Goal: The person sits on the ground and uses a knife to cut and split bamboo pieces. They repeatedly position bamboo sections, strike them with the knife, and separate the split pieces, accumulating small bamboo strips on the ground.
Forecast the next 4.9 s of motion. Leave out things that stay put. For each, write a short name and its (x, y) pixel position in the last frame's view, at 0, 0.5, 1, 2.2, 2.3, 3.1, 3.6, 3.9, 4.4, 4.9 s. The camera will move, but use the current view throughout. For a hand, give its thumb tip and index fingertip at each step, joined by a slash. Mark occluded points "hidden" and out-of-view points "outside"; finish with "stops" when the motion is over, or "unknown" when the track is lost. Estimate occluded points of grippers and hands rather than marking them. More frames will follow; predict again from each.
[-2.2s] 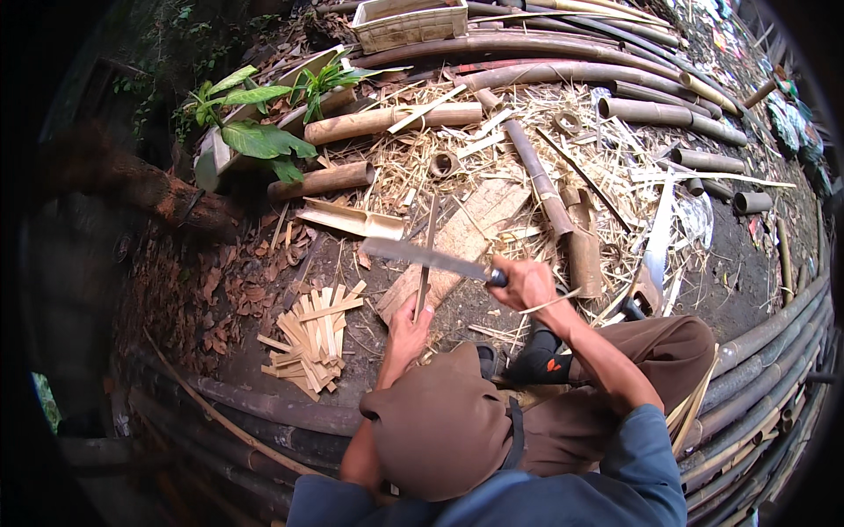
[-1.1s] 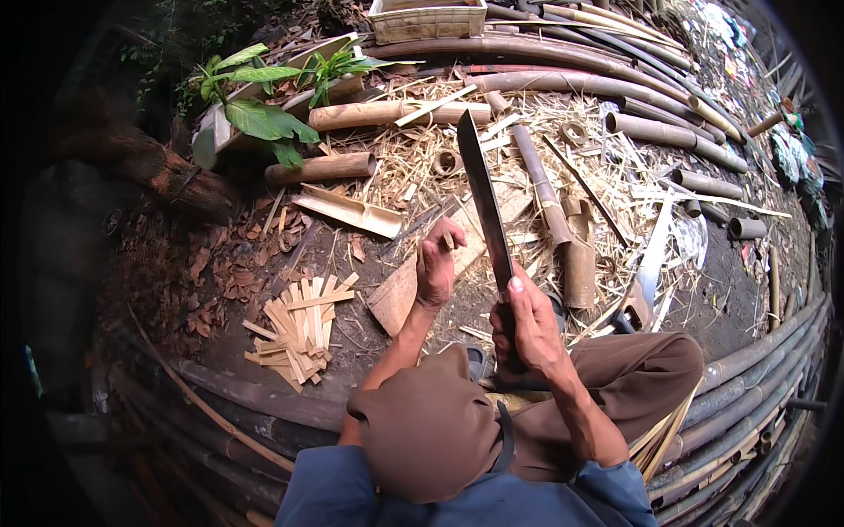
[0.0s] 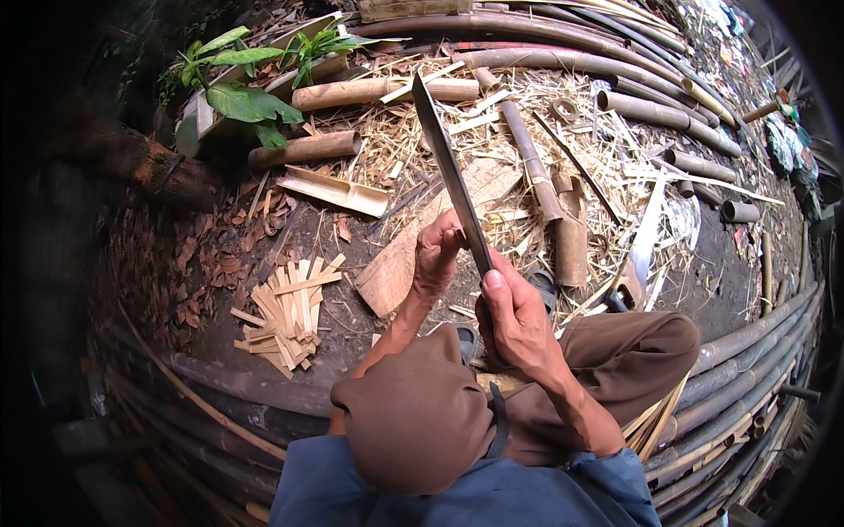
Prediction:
long knife with black handle: (452, 178) (447, 176) (429, 234) (424, 227) (437, 237) (451, 248) (476, 215) (506, 170) (480, 167) (473, 166)
bamboo slat with brown skin: (459, 236) (458, 230) (420, 248) (390, 227) (394, 225) (395, 229) (364, 185) (436, 169) (474, 208) (469, 208)
left hand: (453, 236)/(470, 243) (453, 227)/(467, 240) (368, 251)/(385, 275) (283, 220)/(311, 244) (288, 217)/(316, 240) (302, 222)/(324, 247) (382, 171)/(375, 160) (430, 180)/(452, 168) (467, 204)/(488, 214) (460, 203)/(482, 214)
right hand: (487, 274)/(472, 245) (482, 272)/(477, 240) (445, 280)/(449, 283) (445, 276)/(446, 283) (455, 276)/(457, 282) (456, 280)/(459, 292) (479, 260)/(484, 244) (515, 244)/(518, 207) (515, 236)/(485, 226) (509, 235)/(481, 224)

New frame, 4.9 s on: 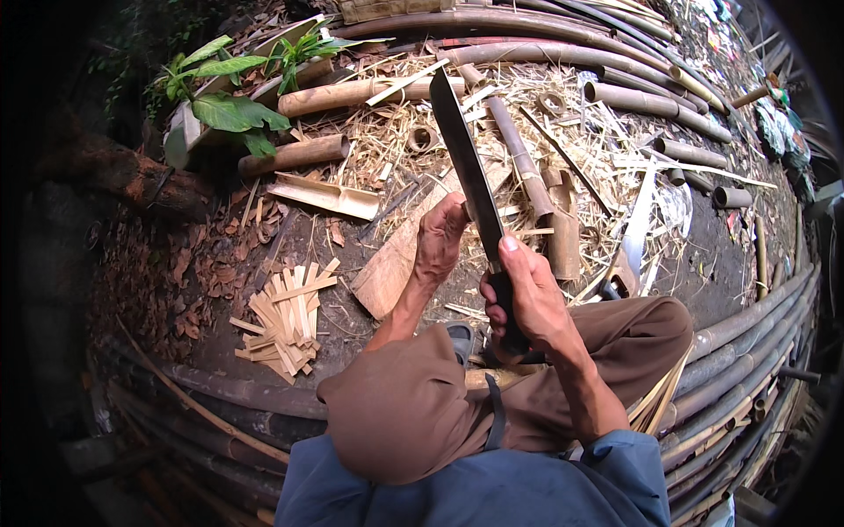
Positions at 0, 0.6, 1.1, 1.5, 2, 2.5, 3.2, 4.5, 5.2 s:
long knife with black handle: (468, 171) (468, 165) (455, 150) (449, 163) (439, 156) (450, 155) (502, 123) (449, 164) (372, 234)
bamboo slat with brown skin: (466, 211) (471, 210) (465, 206) (459, 208) (446, 215) (453, 204) (501, 165) (435, 151) (381, 245)
left hand: (457, 207)/(479, 216) (460, 209)/(483, 213) (451, 206)/(477, 214) (449, 212)/(470, 206) (435, 246)/(426, 214) (483, 181)/(473, 155) (537, 140)/(528, 130) (451, 123)/(445, 133) (330, 240)/(344, 251)
right hand: (505, 239)/(478, 227) (500, 248)/(486, 216) (488, 252)/(483, 210) (481, 248)/(476, 210) (479, 240)/(472, 208) (467, 226)/(473, 210) (521, 187)/(519, 184) (452, 220)/(463, 197) (411, 308)/(412, 288)

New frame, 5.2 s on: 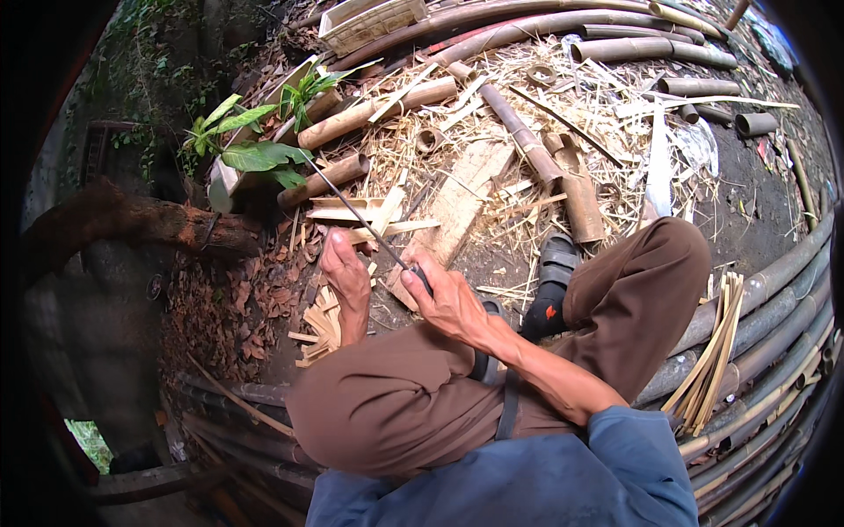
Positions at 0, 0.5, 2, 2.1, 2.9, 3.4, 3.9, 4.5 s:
long knife with black handle: (363, 221) (370, 217) (382, 219) (330, 243) (378, 240) (407, 219) (389, 232) (432, 231)
bamboo slat with brown skin: (380, 232) (395, 234) (385, 228) (381, 236) (381, 223) (374, 210) stops
left hand: (333, 234)/(351, 243) (356, 234)/(376, 241) (334, 235)/(358, 242) (331, 249)/(350, 253) (325, 224)/(347, 232) (304, 213)/(327, 223) (294, 217)/(319, 225) (290, 218)/(315, 227)
right hand: (406, 278)/(410, 263) (409, 271)/(418, 270) (415, 261)/(426, 268) (393, 284)/(410, 282) (411, 261)/(425, 260) (424, 247)/(436, 251) (407, 247)/(418, 255) (444, 243)/(455, 251)

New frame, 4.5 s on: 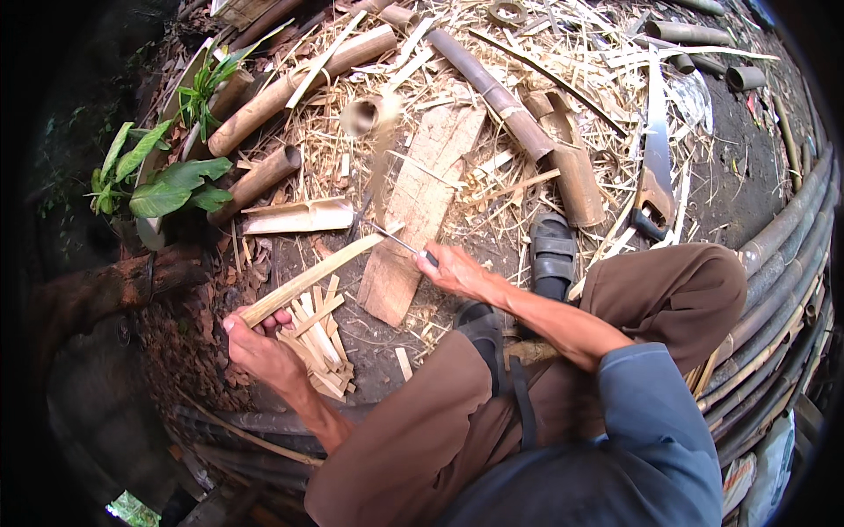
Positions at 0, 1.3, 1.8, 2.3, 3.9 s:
long knife with black handle: (393, 238) (427, 239) (432, 235) stops
bamboo slat with brown skin: (316, 273) (311, 266) (312, 289) (330, 281) (445, 423)
left hand: (219, 312)/(254, 304) (229, 298)/(262, 282) (222, 327)/(244, 306) (291, 317)/(305, 307) (357, 459)/(344, 460)
right hand: (414, 260)/(428, 261) (454, 273)/(465, 271) (418, 276)/(417, 251) (459, 278)/(468, 288) (495, 263)/(497, 235)

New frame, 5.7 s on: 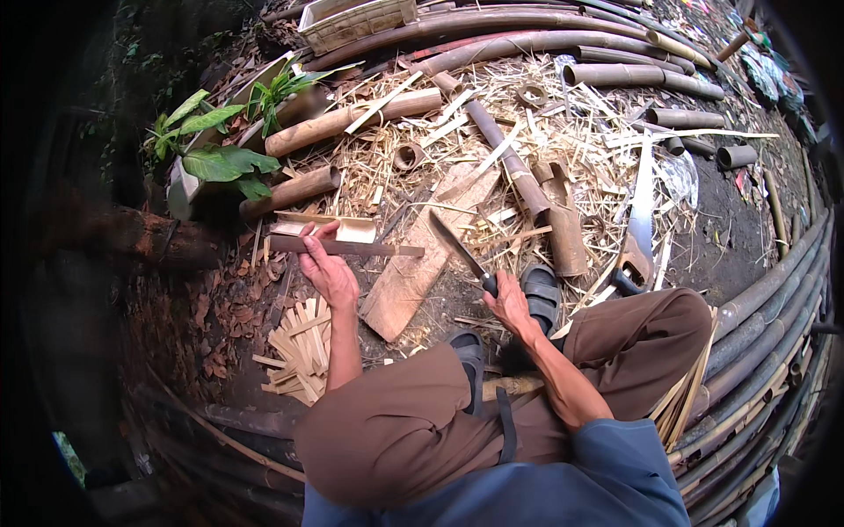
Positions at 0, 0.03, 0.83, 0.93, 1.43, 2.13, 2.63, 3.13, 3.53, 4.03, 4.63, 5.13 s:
long knife with black handle: (460, 249) (467, 245) (383, 258) (408, 261) (379, 241) (418, 219) (448, 176) (517, 168) (479, 192) (344, 258) (351, 255) (420, 251)
flat bamboo slat with dark skin: (346, 246) (345, 247) (377, 257) (378, 253) (381, 242) (373, 260) (383, 284) (373, 292) (356, 231) (356, 252) (364, 255) (374, 255)
left hand: (305, 240)/(311, 225) (305, 240)/(311, 226) (289, 261)/(320, 260) (287, 252)/(318, 252) (300, 236)/(320, 238) (375, 248)/(377, 239) (384, 316)/(393, 303) (372, 320)/(388, 320) (374, 223)/(379, 219) (279, 240)/(296, 236) (294, 251)/(304, 245) (299, 257)/(309, 251)
right hand: (488, 293)/(496, 278) (487, 292)/(496, 277) (422, 300)/(433, 298) (441, 298)/(451, 297) (416, 290)/(423, 291) (457, 273)/(463, 253) (484, 220)/(495, 216) (524, 216)/(533, 220) (494, 260)/(507, 240) (397, 309)/(403, 304) (410, 300)/(419, 303) (437, 284)/(447, 292)

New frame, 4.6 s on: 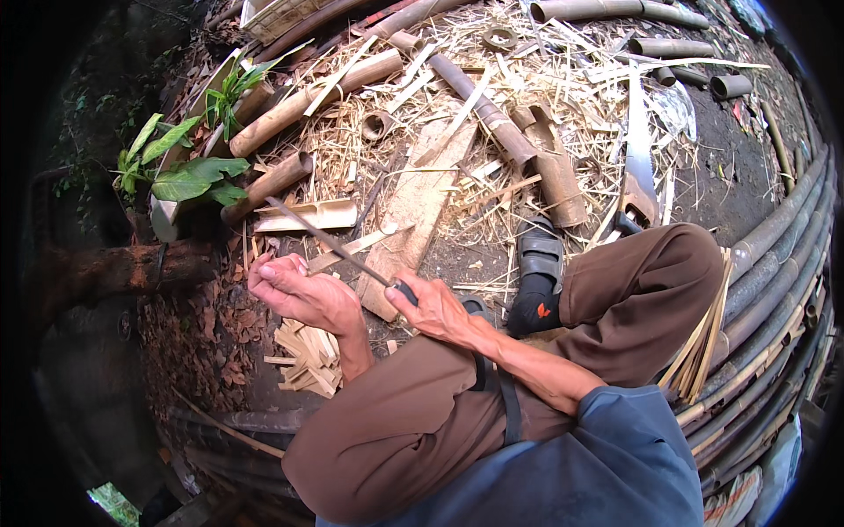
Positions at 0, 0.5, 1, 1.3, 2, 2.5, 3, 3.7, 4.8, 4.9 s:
long knife with black handle: (336, 246) (409, 227) (326, 258) (411, 229) (409, 191) (363, 214) (393, 157) (409, 151) (385, 258) (345, 260)
flat bamboo slat with dark skin: (336, 254) (347, 253) (343, 253) (339, 259) (334, 249) (364, 261) (378, 268) (313, 254) (340, 261) (344, 260)
left hand: (260, 268)/(271, 257) (267, 273)/(278, 262) (248, 275)/(263, 267) (250, 283)/(267, 276) (327, 239)/(326, 228) (377, 311)/(385, 293) (385, 322)/(394, 321) (335, 255)/(332, 250) (266, 281)/(293, 280) (267, 283)/(297, 283)
right hand: (402, 285)/(413, 286) (430, 262)/(442, 268) (390, 292)/(401, 291) (429, 270)/(444, 277) (447, 240)/(453, 219) (432, 198)/(447, 195) (453, 180)/(465, 177) (441, 210)/(457, 214) (412, 284)/(425, 284) (405, 282)/(416, 288)

